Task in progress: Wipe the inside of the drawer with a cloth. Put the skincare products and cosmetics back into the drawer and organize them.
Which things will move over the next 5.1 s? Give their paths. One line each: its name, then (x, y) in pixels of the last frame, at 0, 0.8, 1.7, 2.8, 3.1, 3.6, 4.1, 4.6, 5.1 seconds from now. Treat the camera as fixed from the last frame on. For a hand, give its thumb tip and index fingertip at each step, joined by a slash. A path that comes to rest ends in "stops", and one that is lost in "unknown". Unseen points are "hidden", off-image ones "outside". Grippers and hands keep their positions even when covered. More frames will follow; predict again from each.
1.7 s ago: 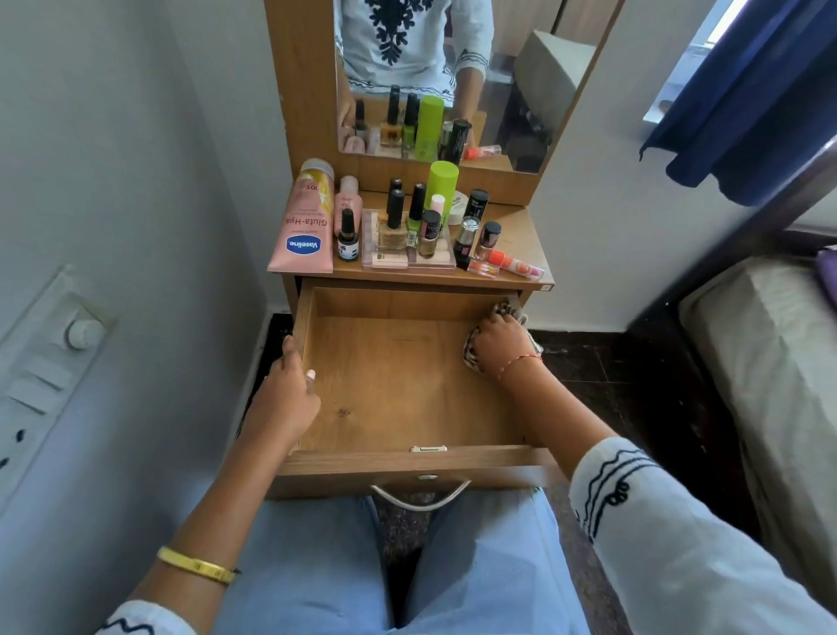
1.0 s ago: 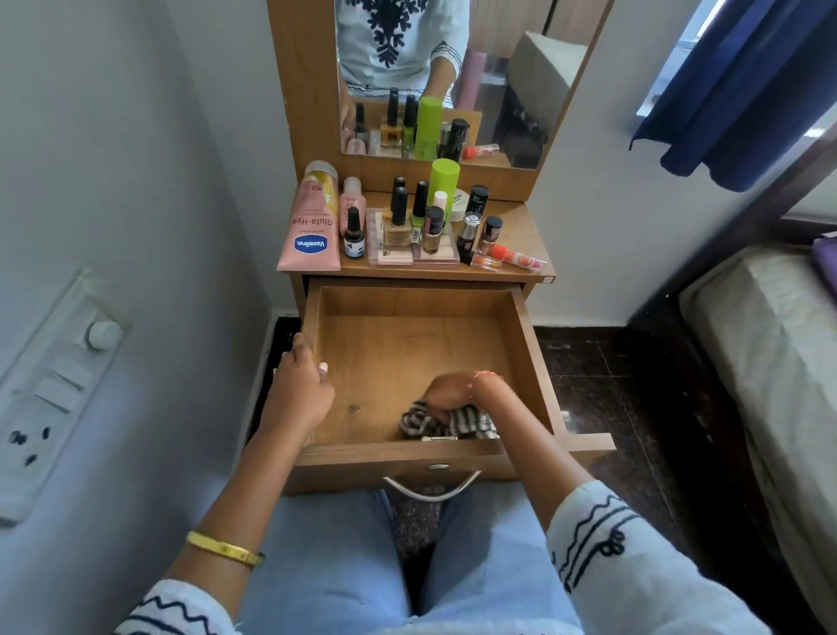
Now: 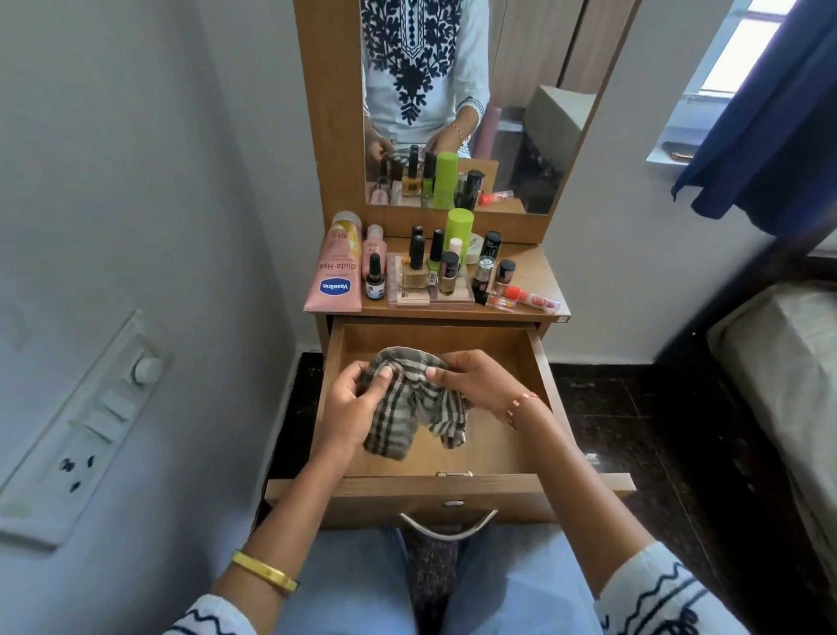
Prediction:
checkered cloth: (412, 398) (426, 408) (426, 361) (457, 328) (481, 313) (569, 238) (529, 257) (518, 250) (525, 248)
left hand: (388, 367)/(391, 373) (414, 356)/(432, 372) (403, 330)/(400, 328) (439, 313)/(427, 284) (459, 297)/(456, 276) (521, 246)/(528, 233) (515, 225)/(524, 214) (513, 239)/(526, 230) (459, 253)/(472, 244)
right hand: (421, 372)/(422, 381) (439, 302)/(461, 320) (417, 341)/(433, 354) (451, 332)/(482, 306) (467, 318)/(478, 303) (561, 227)/(565, 232) (517, 242)/(524, 259) (530, 253)/(527, 237) (476, 218)/(475, 199)

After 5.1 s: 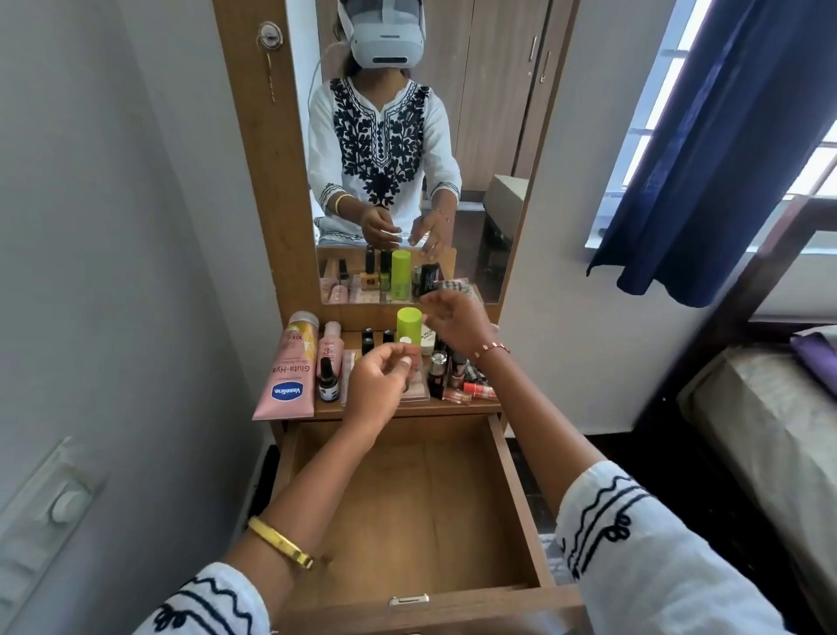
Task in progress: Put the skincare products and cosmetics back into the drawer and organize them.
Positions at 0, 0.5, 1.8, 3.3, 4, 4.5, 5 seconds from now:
lime green bottle: (409, 329) (411, 331) (325, 404) (333, 442) (253, 440) (244, 427) (269, 437)
pink Vaseline lotion tube: (292, 369) (292, 369) (292, 369) (292, 369) (292, 369) (284, 374) (291, 400)
left hand: (405, 356)/(418, 347) (368, 356)/(381, 346) (338, 402)/(321, 381) (344, 433)/(330, 421) (262, 428)/(256, 428) (241, 409)/(243, 417) (268, 420)/(280, 422)
right hand: (424, 317)/(422, 299) (417, 326)/(403, 301) (387, 341)/(382, 343) (481, 392)/(476, 380) (302, 421)/(306, 402) (305, 445)/(308, 430) (312, 433)/(319, 426)

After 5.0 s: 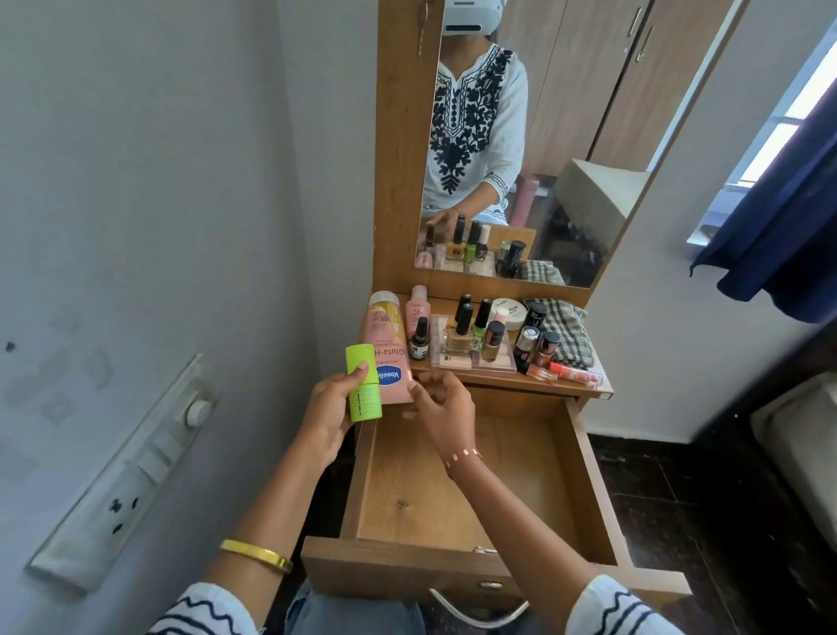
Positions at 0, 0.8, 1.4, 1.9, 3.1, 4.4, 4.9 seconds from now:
lime green bottle: (364, 382) (344, 390) (379, 418) (396, 438) (543, 501) (576, 535) (576, 535)
pink Vaseline lotion tube: (387, 351) (405, 406) (468, 469) (435, 524) (443, 521) (433, 523) (433, 523)
left hand: (368, 366)/(376, 370) (344, 377)/(358, 368) (383, 408)/(387, 403) (403, 429)/(400, 418) (464, 523)/(468, 494) (468, 500)/(474, 488) (414, 385)/(423, 381)
right hand: (407, 385)/(413, 379) (439, 413)/(436, 406) (459, 462)/(461, 442) (434, 525)/(427, 494) (532, 490)/(548, 460) (521, 475)/(536, 479) (435, 381)/(433, 376)

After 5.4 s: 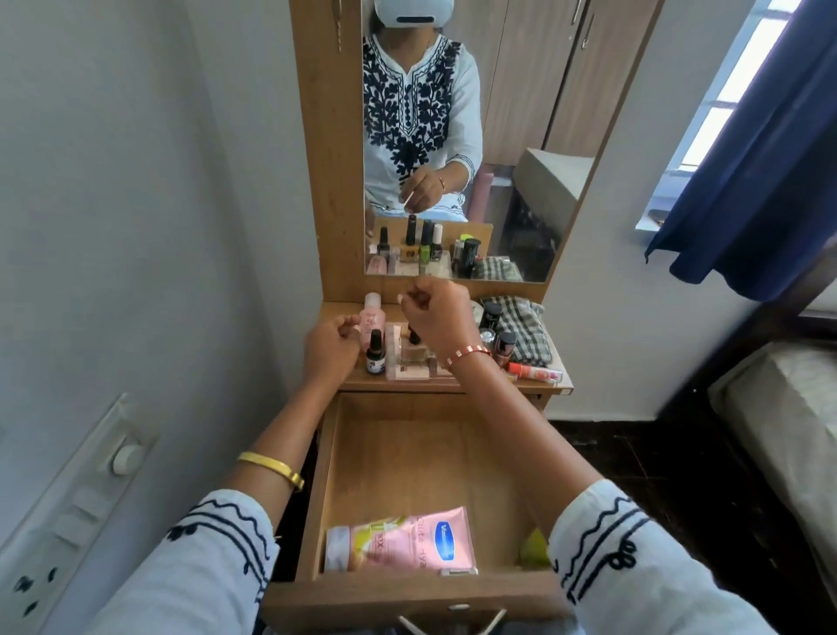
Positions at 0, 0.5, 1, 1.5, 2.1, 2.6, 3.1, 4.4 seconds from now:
small pink bottle with pale cap: (371, 319) (373, 319) (369, 297) (376, 295) (375, 295) (377, 297) (371, 277) (447, 451)
round white jar: (476, 312) (476, 312) (476, 312) (463, 313) (463, 312) (447, 308) (452, 280) (489, 471)
left hand: (353, 329)/(357, 319) (384, 321)/(367, 330) (377, 308)/(359, 290) (383, 308)/(367, 288) (379, 310)/(368, 291) (383, 311)/(372, 291) (379, 294)/(361, 273) (454, 480)/(440, 446)
right hand: (404, 294)/(405, 302) (448, 277)/(446, 275) (467, 301)/(473, 304) (463, 310)/(474, 296) (465, 308)/(479, 297) (452, 306)/(471, 298) (462, 277)/(473, 274) (498, 460)/(506, 452)

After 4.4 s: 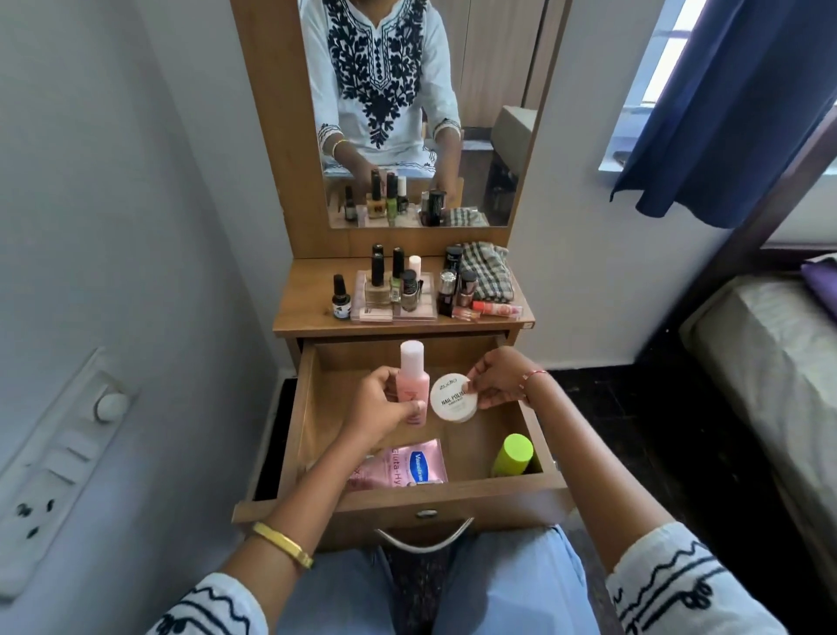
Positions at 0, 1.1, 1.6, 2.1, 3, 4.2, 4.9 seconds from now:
small pink bottle with pale cap: (413, 382) (425, 395) (428, 411) (375, 393) (354, 424) (344, 421) (344, 421)
round white jar: (454, 398) (459, 418) (459, 418) (459, 418) (459, 418) (467, 464) (467, 460)
left hand: (422, 408)/(408, 380) (442, 425)/(430, 413) (437, 418)/(429, 398) (384, 405)/(384, 384) (361, 433)/(368, 419) (427, 443)/(432, 439) (408, 400)/(413, 384)
right hand: (464, 390)/(470, 382) (446, 383)/(437, 372) (438, 404)/(437, 382) (403, 403)/(413, 382) (392, 428)/(394, 423) (462, 464)/(455, 440) (438, 384)/(434, 373)

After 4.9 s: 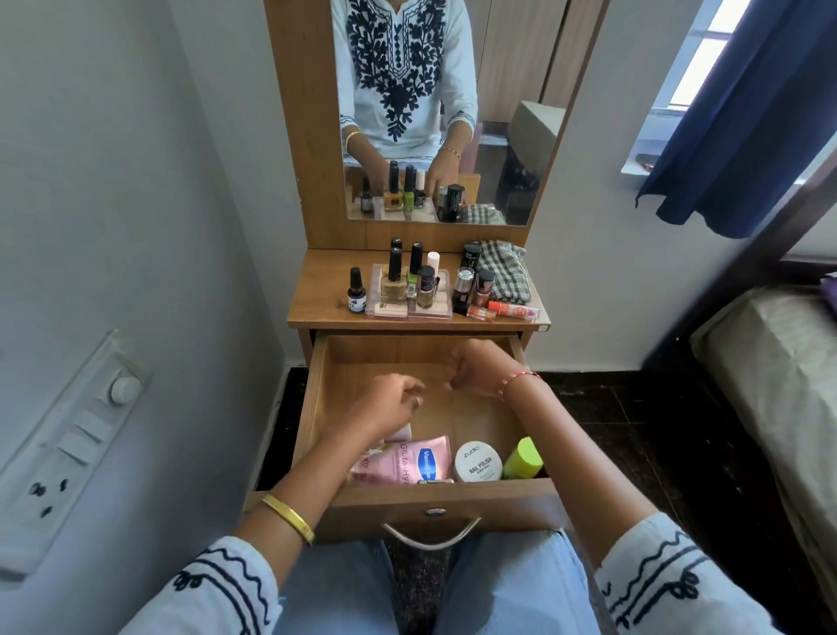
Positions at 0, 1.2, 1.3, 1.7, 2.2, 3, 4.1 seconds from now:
beige nail polish with dark cap: (425, 287) (415, 301) (410, 311) (383, 350) (395, 360) (379, 355) hidden
copper nail polish with dark cap: (483, 289) (483, 289) (483, 289) (483, 289) (485, 288) (459, 308) (375, 359)
left hand: (420, 397)/(425, 381) (396, 302)/(402, 289) (399, 307)/(402, 294) (385, 345)/(381, 334) (398, 361)/(396, 348) (383, 353)/(376, 336) (351, 361)/(347, 345)
right hand: (450, 383)/(447, 370) (422, 292)/(421, 287) (416, 300)/(417, 294) (416, 313)/(413, 318) (484, 284)/(504, 263) (463, 307)/(470, 293) (371, 364)/(373, 356)

